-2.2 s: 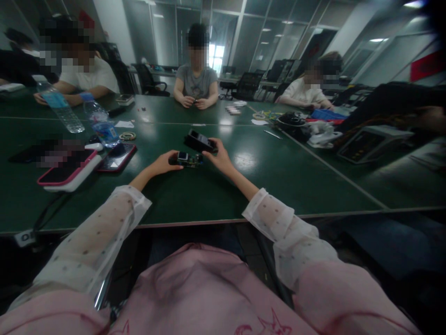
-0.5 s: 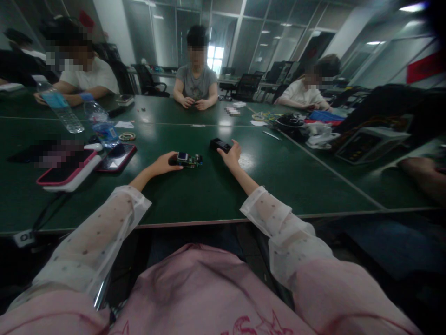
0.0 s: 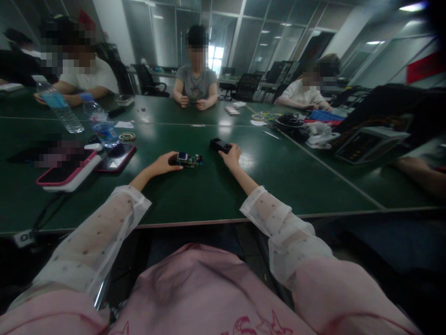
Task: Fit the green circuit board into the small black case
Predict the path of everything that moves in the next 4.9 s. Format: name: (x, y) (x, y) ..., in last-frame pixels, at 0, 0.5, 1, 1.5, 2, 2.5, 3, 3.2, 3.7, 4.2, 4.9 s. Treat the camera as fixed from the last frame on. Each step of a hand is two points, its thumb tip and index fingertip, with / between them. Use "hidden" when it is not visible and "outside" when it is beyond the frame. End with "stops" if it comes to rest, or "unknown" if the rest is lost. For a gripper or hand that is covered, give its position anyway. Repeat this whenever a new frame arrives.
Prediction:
small black case: (221, 146) (220, 137) (195, 151) (188, 159) (188, 159) (188, 159) (190, 159) (190, 159) (189, 159) (190, 159) (193, 155)
left hand: (181, 168)/(182, 157) (181, 168)/(182, 156) (181, 168)/(181, 156) (181, 169)/(180, 155) (182, 168)/(180, 157) (182, 168)/(181, 155) (181, 154)/(181, 153) (181, 155)/(182, 153) (184, 168)/(180, 154) (184, 169)/(175, 143) (185, 170)/(179, 146)
right hand: (221, 153)/(228, 145) (221, 143)/(228, 136) (198, 157)/(201, 145) (195, 168)/(195, 154) (195, 168)/(194, 153) (196, 168)/(194, 153) (196, 168)/(194, 153) (196, 168)/(195, 153) (196, 168)/(194, 153) (196, 167)/(195, 154) (197, 162)/(197, 150)

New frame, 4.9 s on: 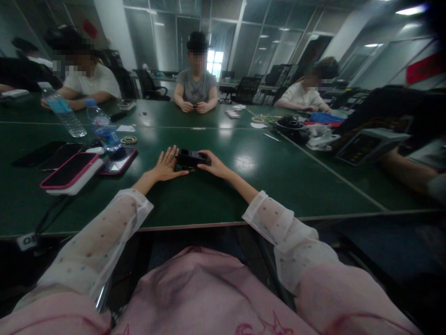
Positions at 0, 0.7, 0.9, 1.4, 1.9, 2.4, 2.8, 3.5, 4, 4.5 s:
small black case: (194, 158) (213, 150) (213, 151) (212, 150) (213, 150) (200, 147) (194, 157) (191, 162) stops
left hand: (187, 173)/(180, 149) (187, 174)/(184, 158) unknown
right hand: (198, 166)/(198, 153) (213, 156)/(219, 147) (212, 158)/(220, 146) (212, 158)/(221, 146) (214, 156)/(220, 148) (202, 155)/(206, 144) (199, 163)/(198, 150) (196, 170)/(195, 156) stops

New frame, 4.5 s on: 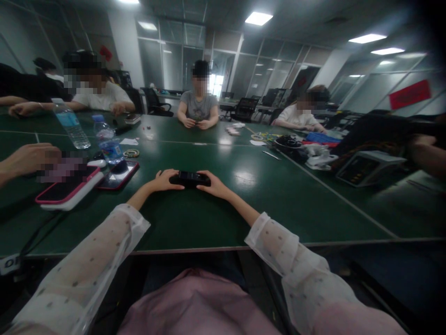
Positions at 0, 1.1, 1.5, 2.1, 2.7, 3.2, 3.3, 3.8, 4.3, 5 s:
left hand: (184, 188)/(181, 175) (171, 175)/(155, 172) (171, 182)/(158, 175) (172, 185)/(161, 177) (174, 172)/(164, 176) (165, 155)/(171, 163) (178, 163)/(180, 168) (181, 169)/(180, 175) (183, 164)/(184, 169) (183, 156)/(185, 164)
right hand: (198, 187)/(197, 173) (214, 176)/(227, 175) (214, 181)/(225, 177) (215, 181)/(223, 178) (216, 171)/(221, 174) (200, 185)/(199, 171) (195, 193)/(195, 175) (196, 187)/(198, 174) (195, 182)/(196, 169) (196, 174)/(197, 163)

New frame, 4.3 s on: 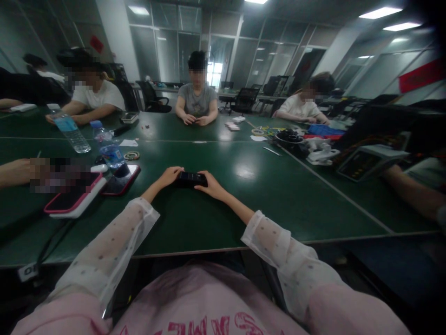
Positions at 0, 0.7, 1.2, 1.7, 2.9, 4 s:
left hand: (184, 169)/(185, 174) (184, 161)/(185, 168) (128, 156)/(116, 156) (159, 151)/(158, 149) (176, 171)/(179, 173) (177, 172)/(179, 174)
right hand: (196, 188)/(197, 174) (196, 179)/(197, 168) stops

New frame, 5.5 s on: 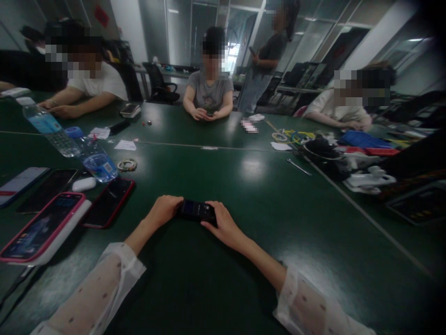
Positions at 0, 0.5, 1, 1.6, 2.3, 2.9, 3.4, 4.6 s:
small black case: (199, 211) (198, 211) (198, 212) (199, 210) (202, 209) (229, 189) (227, 191) (204, 202)
left hand: (176, 205)/(179, 209) (177, 205)/(179, 208) (177, 205)/(179, 208) (176, 205)/(180, 208) (178, 205)/(182, 206) (177, 202)/(178, 208) (180, 198)/(183, 196) (181, 198)/(186, 188)
right hand: (203, 223)/(205, 204) (204, 224)/(205, 205) (204, 223)/(205, 205) (205, 222)/(207, 203) (207, 218)/(209, 200) (229, 196)/(238, 186) (227, 198)/(240, 184) (210, 214)/(213, 195)

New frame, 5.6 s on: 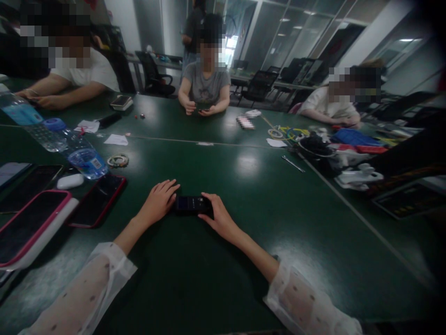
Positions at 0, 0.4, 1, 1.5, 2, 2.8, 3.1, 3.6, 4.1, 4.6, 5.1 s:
small black case: (193, 205) (194, 206) (193, 205) (191, 204) (193, 206) (195, 207) (196, 209) (197, 207) (194, 204) (195, 205) (232, 182)
right hand: (202, 215)/(202, 194) (201, 216)/(201, 195) (201, 216)/(201, 195) (200, 216)/(201, 194) (201, 217)/(201, 197) (199, 215)/(202, 197) (199, 219)/(201, 201) (201, 218)/(203, 199) (201, 213)/(203, 200) (202, 216)/(205, 198) (231, 190)/(242, 183)

